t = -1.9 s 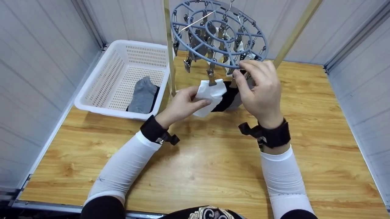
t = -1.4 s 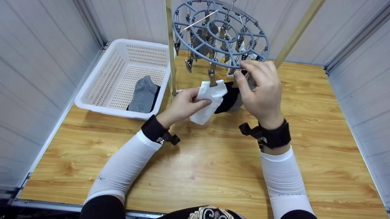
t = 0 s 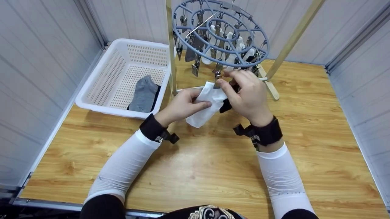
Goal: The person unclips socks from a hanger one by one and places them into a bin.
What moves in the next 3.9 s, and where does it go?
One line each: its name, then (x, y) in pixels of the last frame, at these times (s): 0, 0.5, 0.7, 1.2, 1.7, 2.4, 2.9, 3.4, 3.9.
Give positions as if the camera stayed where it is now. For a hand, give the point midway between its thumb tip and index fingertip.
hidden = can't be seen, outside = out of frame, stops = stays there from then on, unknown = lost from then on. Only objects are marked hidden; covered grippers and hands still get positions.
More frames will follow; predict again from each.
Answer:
white ankle sock: (207, 103) (207, 104) (207, 104) (206, 104) (207, 105) (208, 106) (207, 109) (203, 113) (202, 111)
left hand: (208, 101) (209, 103) (209, 102) (208, 103) (208, 103) (209, 104) (210, 105) (203, 108) (201, 106)

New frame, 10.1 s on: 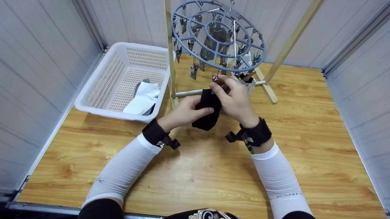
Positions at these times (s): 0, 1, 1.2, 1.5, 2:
left hand: (212, 107) (211, 106) (210, 107) (211, 110) (206, 113)

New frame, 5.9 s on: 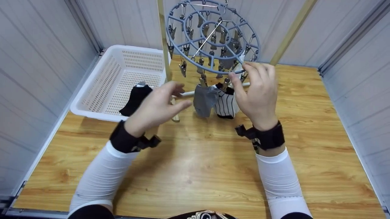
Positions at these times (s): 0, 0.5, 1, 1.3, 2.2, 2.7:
gray ankle sock: (205, 100) (202, 100) (200, 101) (203, 103) (199, 105) (200, 107)
left hand: (186, 93) (199, 91) (202, 99) stops
right hand: (235, 68) (234, 69) (232, 70) (230, 71) (208, 87) (208, 83)

